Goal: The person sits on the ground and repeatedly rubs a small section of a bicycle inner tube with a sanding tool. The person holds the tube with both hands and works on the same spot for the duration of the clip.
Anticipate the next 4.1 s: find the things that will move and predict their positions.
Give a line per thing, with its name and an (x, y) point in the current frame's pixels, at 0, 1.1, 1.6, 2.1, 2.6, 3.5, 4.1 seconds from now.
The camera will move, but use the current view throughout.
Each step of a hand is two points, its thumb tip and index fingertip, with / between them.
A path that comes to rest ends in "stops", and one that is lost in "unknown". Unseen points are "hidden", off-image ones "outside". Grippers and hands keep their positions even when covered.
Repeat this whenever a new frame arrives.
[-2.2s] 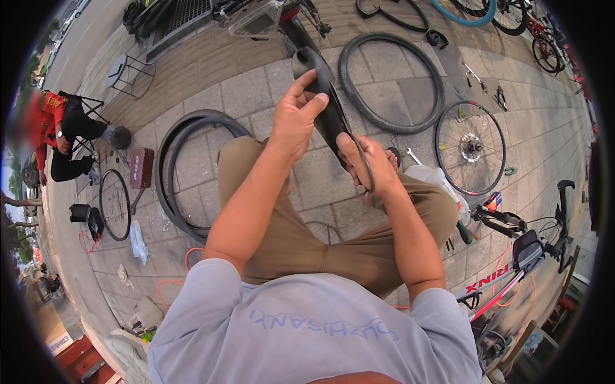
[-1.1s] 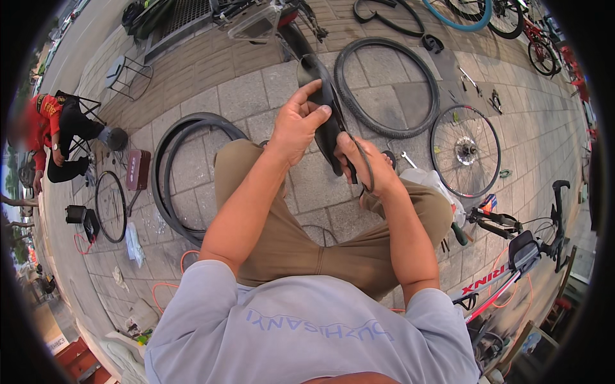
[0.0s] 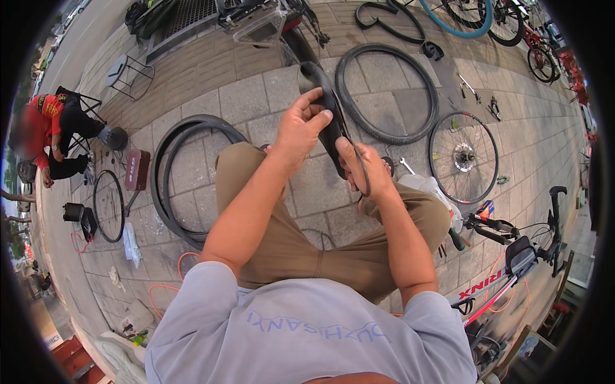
black rubber inner tube: (325, 96) (316, 105) (325, 109) (330, 113) (331, 115) (332, 114) (325, 113)
large metal scissors: (350, 140) (343, 149) (342, 144) (343, 142) (343, 139) (343, 139) (338, 148)
left hand: (328, 111)/(322, 92) (314, 102)/(313, 103) (318, 108)/(323, 109) (319, 110)/(323, 109) (319, 111)/(322, 109) (321, 110)/(322, 107) (308, 99)/(316, 99)
right hand: (340, 140)/(346, 166) (330, 147)/(342, 173) (333, 145)/(336, 167) (340, 143)/(336, 168) (342, 139)/(338, 168) (342, 139)/(343, 171) (329, 150)/(338, 174)

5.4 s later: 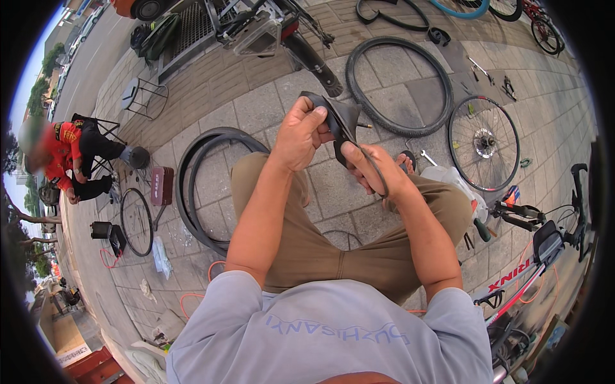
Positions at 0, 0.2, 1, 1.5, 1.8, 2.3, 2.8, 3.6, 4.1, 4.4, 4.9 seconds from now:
black rubber inner tube: (337, 117) (336, 117) (328, 120) (330, 119) (326, 119) (322, 117) (321, 124) (313, 123) stops
large metal scissors: (355, 144) (354, 145) (350, 145) (351, 144) (350, 144) (349, 144) (347, 150) (341, 149) stops
left hand: (321, 106)/(324, 106) (318, 105)/(323, 106) (314, 107)/(318, 104) (313, 106)/(318, 103) (308, 108)/(317, 102) (304, 106)/(314, 100) (304, 110)/(309, 107) (297, 115)/(299, 108) (297, 117)/(302, 104) (302, 120)/(308, 109) (303, 119)/(307, 107)
right hand: (344, 144)/(356, 171) (341, 147)/(358, 172) (347, 147)/(348, 174) (344, 148)/(354, 171) (344, 148)/(355, 171) (342, 149)/(357, 174) (340, 155)/(351, 177) (335, 151)/(346, 177) (332, 155)/(346, 176) (333, 152)/(342, 175) (329, 149)/(348, 174)

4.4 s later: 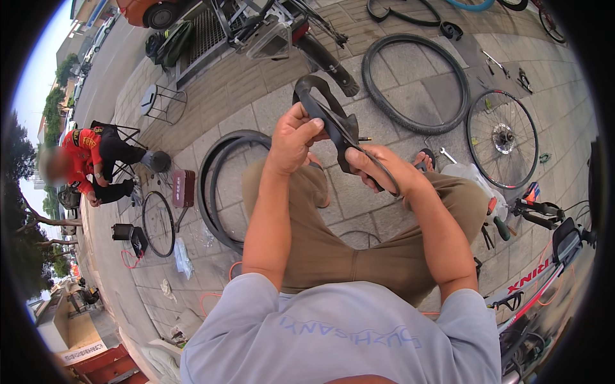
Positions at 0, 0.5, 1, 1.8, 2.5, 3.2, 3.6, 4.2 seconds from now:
black rubber inner tube: (332, 123) (330, 121) (325, 114) (332, 113) (334, 113) stops
left hand: (318, 121)/(323, 109) (318, 119)/(323, 108) (305, 103)/(313, 98) (314, 104)/(321, 103) (317, 105)/(322, 104) (318, 104)/(322, 104) (326, 107)/(329, 107) (325, 104)/(329, 104)

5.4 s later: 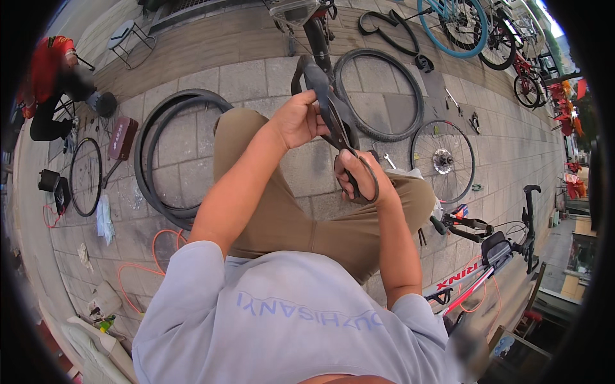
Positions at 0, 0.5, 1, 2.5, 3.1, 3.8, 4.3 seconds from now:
black rubber inner tube: (325, 101) (332, 110) (313, 117) (278, 128) stops
large metal scissors: (348, 147) (341, 144) (309, 149) (292, 167) (296, 165) stops
left hand: (322, 92)/(335, 94) (333, 101)/(339, 108) (297, 125)/(305, 125) (276, 150)/(270, 136) (282, 151)/(276, 137) stops
right hand: (343, 150)/(346, 175) (339, 139)/(330, 162) (304, 143)/(307, 167) (284, 160)/(287, 179) (289, 161)/(293, 181) stops

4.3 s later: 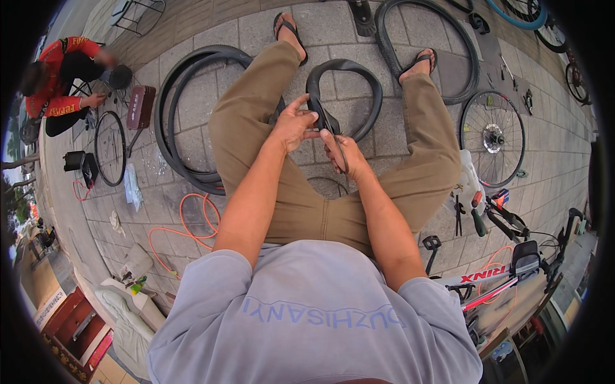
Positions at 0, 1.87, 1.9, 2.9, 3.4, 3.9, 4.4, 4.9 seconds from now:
right hand: (322, 130)/(329, 151) (320, 131)/(321, 155) (320, 132)/(321, 156) (322, 129)/(315, 155) stops

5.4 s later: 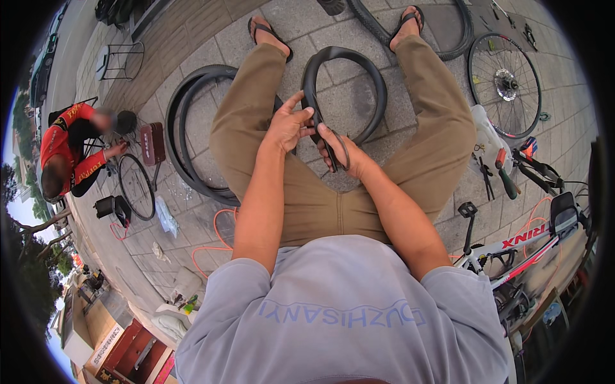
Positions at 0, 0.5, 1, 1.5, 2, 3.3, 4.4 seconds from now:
left hand: (310, 111)/(303, 95) (311, 110)/(303, 95) (312, 110)/(306, 95) (310, 97)/(307, 91) (306, 106)/(303, 96) (308, 98)/(308, 95) (311, 110)/(306, 96)

